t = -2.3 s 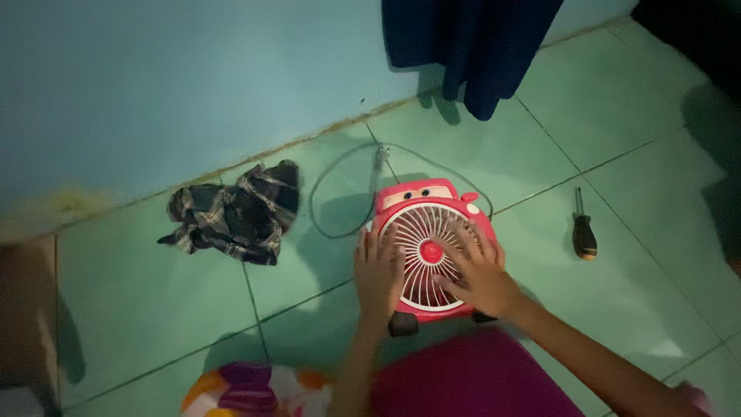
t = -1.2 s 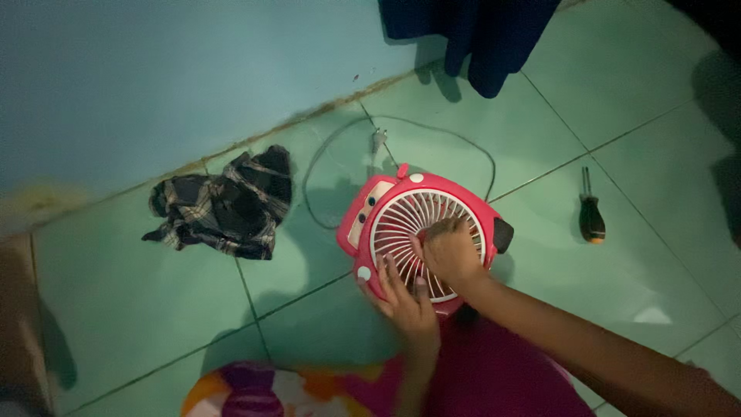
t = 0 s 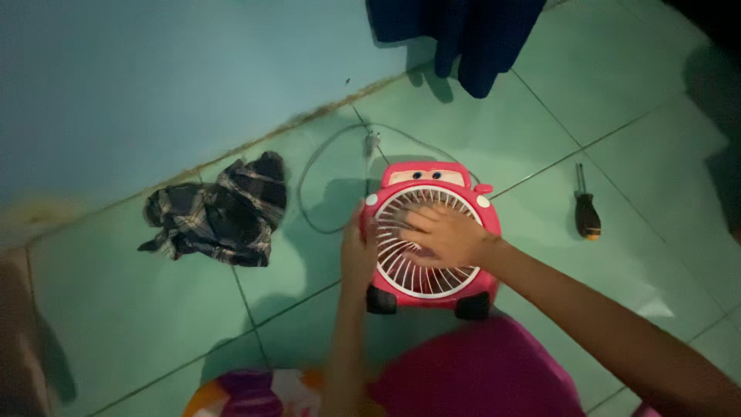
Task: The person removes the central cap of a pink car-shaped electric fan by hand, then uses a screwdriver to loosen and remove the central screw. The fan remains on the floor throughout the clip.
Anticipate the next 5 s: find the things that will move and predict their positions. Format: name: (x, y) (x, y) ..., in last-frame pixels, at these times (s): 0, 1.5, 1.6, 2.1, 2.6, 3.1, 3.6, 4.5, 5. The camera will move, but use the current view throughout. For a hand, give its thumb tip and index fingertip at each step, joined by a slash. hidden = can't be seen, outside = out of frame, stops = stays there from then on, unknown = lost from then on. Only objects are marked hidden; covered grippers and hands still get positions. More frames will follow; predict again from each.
left hand: (373, 221)/(360, 202) (368, 216)/(359, 200) (368, 237)/(350, 224) (374, 247)/(351, 234) (370, 239)/(351, 224) (385, 266)/(358, 259) (428, 294)/(378, 300) (395, 281)/(361, 262) (409, 239)/(379, 212)
right hand: (409, 258)/(401, 233) (404, 243)/(420, 214) (408, 239)/(429, 222) (415, 233)/(438, 246) (413, 227)/(430, 238) (421, 243)/(443, 218) (415, 231)/(440, 244) (416, 241)/(449, 244) (417, 244)/(437, 225)

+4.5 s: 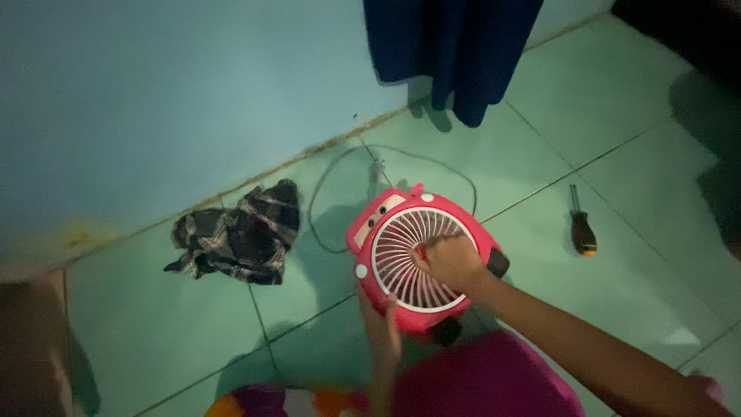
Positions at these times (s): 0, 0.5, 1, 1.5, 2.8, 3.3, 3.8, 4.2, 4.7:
left hand: (392, 295)/(362, 278) (404, 254)/(375, 229) (397, 254)/(391, 227) (401, 257)/(393, 230) (404, 262)/(381, 237) (407, 251)/(390, 226) (409, 249)/(384, 223) (407, 251)/(387, 227) (409, 253)/(378, 228)
right hand: (412, 257)/(443, 259) (412, 258)/(430, 241) (409, 263)/(432, 253) (415, 266)/(428, 245) (410, 267)/(433, 245) (421, 271)/(428, 243) (415, 260)/(436, 242) stops

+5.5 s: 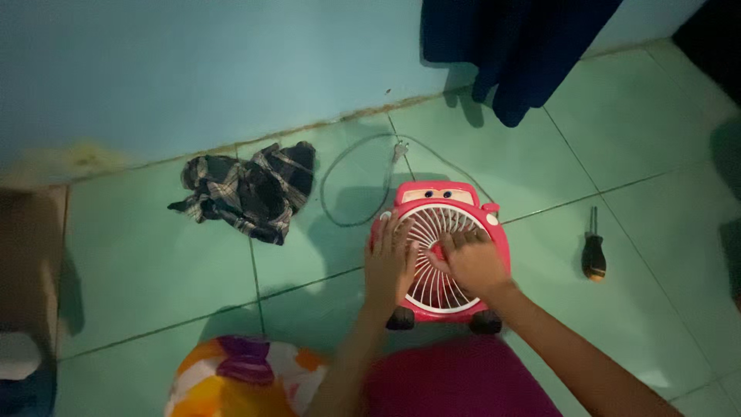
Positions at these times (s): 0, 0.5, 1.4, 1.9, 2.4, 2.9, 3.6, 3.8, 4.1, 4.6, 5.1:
pink car-shaped electric fan: (440, 253) (442, 254) (442, 257) (443, 252) (448, 254) (440, 255) (448, 255) (449, 254) (449, 253) (461, 254) (452, 254)
left hand: (415, 245)/(407, 218) (414, 242)/(400, 217) (421, 253)/(406, 223) (421, 239)/(416, 212) (418, 233)/(395, 208) (412, 290)/(389, 288) (413, 291)/(389, 286) (407, 281)/(389, 278) (405, 277)/(391, 272) (410, 265)/(391, 256) (405, 251)/(388, 233)
right hand: (430, 256)/(451, 244) (442, 270)/(446, 242) (428, 251)/(461, 256) (432, 248)/(448, 239) (434, 251)/(447, 232) (429, 241)/(456, 249) (440, 242)/(454, 251) (459, 249)/(468, 251) (442, 240)/(455, 248) (466, 252)/(502, 275) (435, 251)/(466, 244)

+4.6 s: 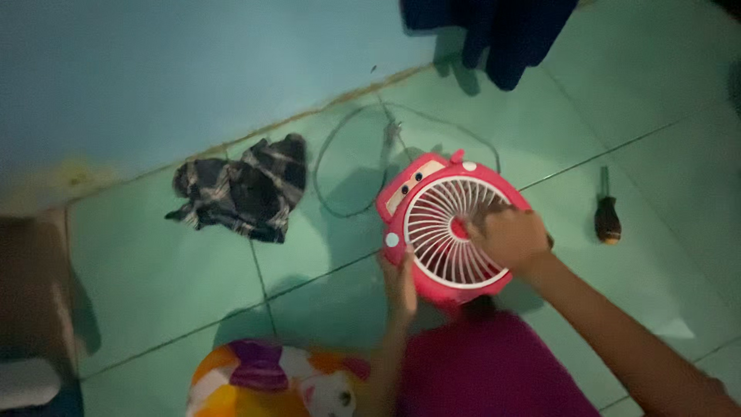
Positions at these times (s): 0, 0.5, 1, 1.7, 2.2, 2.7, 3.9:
pink car-shaped electric fan: (459, 229) (449, 231) (452, 228) (446, 228) (451, 229) (448, 226) (442, 218)
left hand: (408, 247)/(388, 241) (400, 235)/(382, 218) (403, 247)/(386, 232) (396, 226)/(382, 209) (395, 206)/(396, 187) (404, 253)/(388, 236) (389, 226)/(374, 207)
right hand: (463, 227)/(502, 246) (431, 230)/(462, 219) (436, 225)/(451, 220) (430, 220)/(444, 228) (430, 217)/(445, 230) (427, 222)/(455, 204) (439, 233)/(460, 193)

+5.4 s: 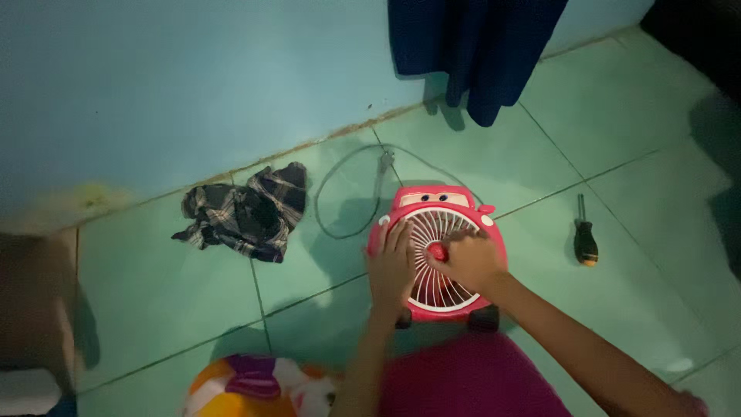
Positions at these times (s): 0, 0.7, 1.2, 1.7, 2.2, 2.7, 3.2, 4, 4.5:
left hand: (411, 246)/(405, 223) (389, 240)/(381, 220) (391, 262)/(372, 242) (388, 253)/(372, 234) (385, 254)/(372, 234) (384, 256)/(370, 237) (385, 252)/(372, 232) (387, 252)/(375, 230) (387, 254)/(356, 243)
right hand: (427, 259)/(451, 255) (429, 255)/(446, 244) (431, 259)/(443, 236) (427, 251)/(447, 239) (424, 254)/(448, 241) (425, 253)/(442, 236) (430, 261)/(439, 239) (452, 264)/(430, 244) (434, 259)/(444, 236)

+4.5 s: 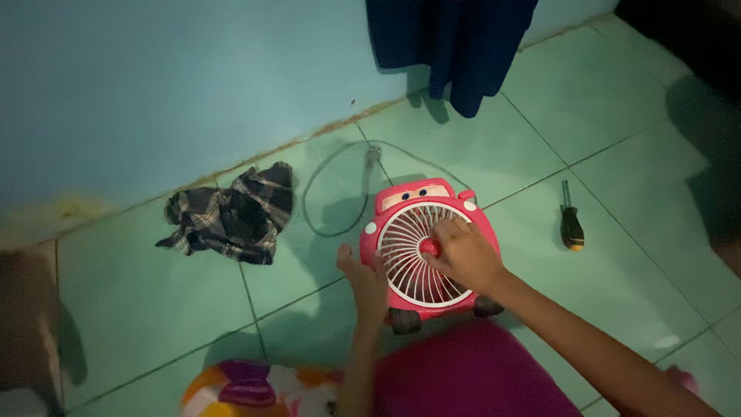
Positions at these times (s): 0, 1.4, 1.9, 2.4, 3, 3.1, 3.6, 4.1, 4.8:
left hand: (377, 253)/(345, 243) (379, 259)/(360, 252) (380, 260)/(347, 252) (380, 255)/(358, 242) stops
right hand: (424, 256)/(433, 233) (425, 259)/(427, 231) (425, 261)/(431, 235) (427, 263)/(426, 245) (429, 267)/(431, 243) (422, 260)/(436, 241) (433, 255)/(431, 244) (434, 264)/(436, 246) (440, 263)/(430, 245)

